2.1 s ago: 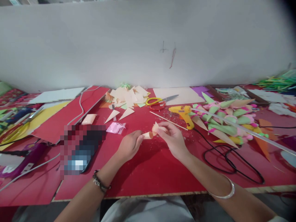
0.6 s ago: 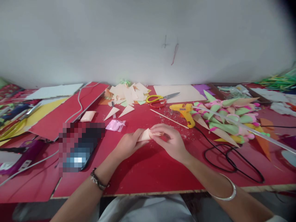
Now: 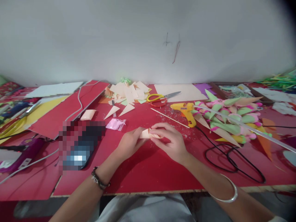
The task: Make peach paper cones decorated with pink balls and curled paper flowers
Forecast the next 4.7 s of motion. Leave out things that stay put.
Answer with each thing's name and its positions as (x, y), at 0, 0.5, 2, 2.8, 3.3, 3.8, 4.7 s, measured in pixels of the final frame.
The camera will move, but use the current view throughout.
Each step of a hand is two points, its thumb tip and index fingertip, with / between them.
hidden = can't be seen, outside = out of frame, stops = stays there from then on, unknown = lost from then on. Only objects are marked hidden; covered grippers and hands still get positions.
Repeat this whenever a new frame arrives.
peach paper cone: (145, 134) (145, 134) (147, 137) (149, 139) (150, 139) (148, 138) (150, 144)
peach curled paper flower: (153, 134) (151, 133) (154, 137) (160, 138) (158, 137) (156, 135) (152, 143)
left hand: (145, 138)/(145, 136) (145, 136)/(144, 134) (146, 137)/(146, 136) (148, 141)/(147, 141) (149, 142)/(147, 142) (153, 143)/(155, 140) (155, 146)/(152, 147)
right hand: (154, 138)/(149, 134) (154, 139)/(149, 136) (155, 140)/(150, 138) (156, 138)/(155, 138) (156, 139)/(154, 138) (153, 143)/(155, 125) (149, 147)/(144, 137)

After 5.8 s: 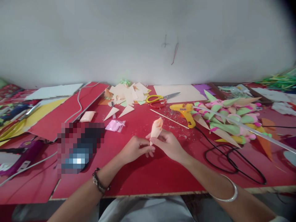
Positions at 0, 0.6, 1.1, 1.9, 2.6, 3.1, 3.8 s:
peach paper cone: (154, 134) (157, 133) (158, 139) (161, 134) stops
peach curled paper flower: (158, 124) (154, 122) (163, 128) stops
small plastic bag of pink clay: (115, 126) (115, 126) (121, 130) (146, 138) (152, 144) (151, 146) (138, 134)
left hand: (155, 148)/(154, 154) (119, 135)/(123, 121) (123, 133)/(122, 128) (150, 149)/(149, 132) (151, 152)/(153, 131) (153, 152)/(154, 133) (140, 139)/(138, 123)
right hand: (150, 139)/(148, 140) (153, 135)/(159, 146) (155, 132)/(163, 143) (151, 140)/(147, 137) (149, 147)/(145, 146) (149, 149)/(147, 153) (169, 120)/(167, 125)

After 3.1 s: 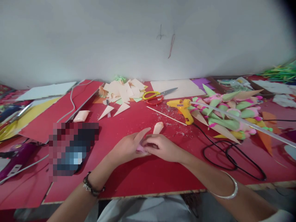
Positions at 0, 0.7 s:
small plastic bag of pink clay: (141, 148) (130, 134)
left hand: (149, 152)/(150, 131) (136, 138)/(133, 122)
right hand: (144, 148)/(142, 153) (164, 117)/(163, 123)

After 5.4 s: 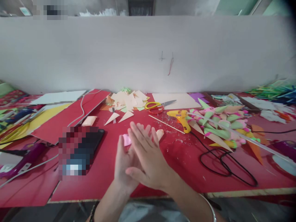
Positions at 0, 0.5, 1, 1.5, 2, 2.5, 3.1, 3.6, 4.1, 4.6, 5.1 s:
peach paper cone: (158, 138) (158, 138) (158, 138) (158, 135) (152, 140) (152, 141) (147, 148) (143, 155) stops
peach curled paper flower: (160, 133) (160, 133) (160, 133) (162, 133) (161, 138) (159, 140) (151, 146) (152, 152) stops
small plastic bag of pink clay: (127, 140) (127, 140) (127, 140) (127, 140) (127, 140) (127, 140) (127, 140) (130, 138) (142, 144) (146, 146) (128, 134)
pink clay ball: hidden hidden (162, 142) (177, 129) (169, 133) (165, 136) (154, 144) (157, 148) stops
right hand: (121, 185)/(126, 139) (124, 184)/(123, 148) (161, 142)/(159, 139) (176, 131)/(176, 127) (170, 138)/(168, 133) (168, 140)/(163, 136) (167, 140)/(163, 131) (156, 147)/(151, 145) (150, 150)/(144, 149) (150, 151)/(147, 152) (162, 141)/(161, 136)

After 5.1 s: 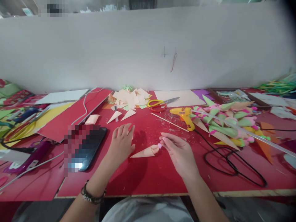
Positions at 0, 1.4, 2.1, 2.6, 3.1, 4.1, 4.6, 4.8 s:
peach paper cone: (144, 153) (146, 145) (147, 147) (144, 144) (120, 128) (126, 130) (129, 131) (133, 130)
peach curled paper flower: (154, 149) (146, 134) (147, 135) (145, 132) (118, 120) (124, 122) (127, 122) (132, 122)
small plastic bag of pink clay: (130, 131) (124, 137) (124, 137) (124, 137) (124, 137) (126, 136) (131, 139) (150, 138)
pink clay ball: (160, 146) (146, 127) (147, 128) (145, 125) (117, 114) (123, 117) (126, 118) (131, 116)
left hand: (132, 142)/(134, 128) (150, 143)/(153, 142) (153, 146)/(154, 145) (149, 143)/(150, 144) (125, 124)/(123, 131) unknown
right hand: (165, 138)/(164, 134) (158, 137)/(155, 135) (152, 141)/(148, 140) (156, 136)/(153, 135) (138, 136)/(133, 134) (133, 130)/(131, 131) (139, 128)/(139, 131) (143, 127)/(143, 127)

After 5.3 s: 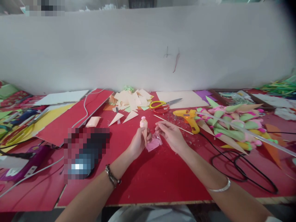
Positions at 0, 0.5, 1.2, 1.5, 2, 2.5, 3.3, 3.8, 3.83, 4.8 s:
peach paper cone: (145, 134) (146, 137) (154, 143) (153, 142) (153, 143) (151, 141) (148, 138) (151, 138) (151, 138) (147, 135)
peach curled paper flower: (144, 123) (145, 126) (152, 130) (152, 130) (152, 130) (150, 129) (145, 126) (149, 127) (150, 128) (145, 124)
pink clay ball: (143, 118) (145, 121) (152, 124) (151, 123) (151, 122) (149, 122) (144, 120) (148, 120) (148, 120) (145, 118)
left hand: (146, 127)/(149, 132) (148, 131)/(151, 136) (155, 136)/(160, 140) (156, 135)/(158, 143) (157, 136)/(158, 144) (153, 135)/(155, 141) (149, 133)/(151, 141) (153, 134)/(155, 145) (153, 133)/(155, 145) (150, 134)/(149, 136)
right hand: (158, 126)/(157, 125) (156, 129)/(156, 130) (158, 128)/(156, 125) (156, 130)/(154, 129) (156, 130)/(154, 130) (163, 125)/(161, 125) (158, 143)/(155, 142) (158, 135)/(156, 136) (159, 132)/(158, 133) (164, 124)/(160, 123)

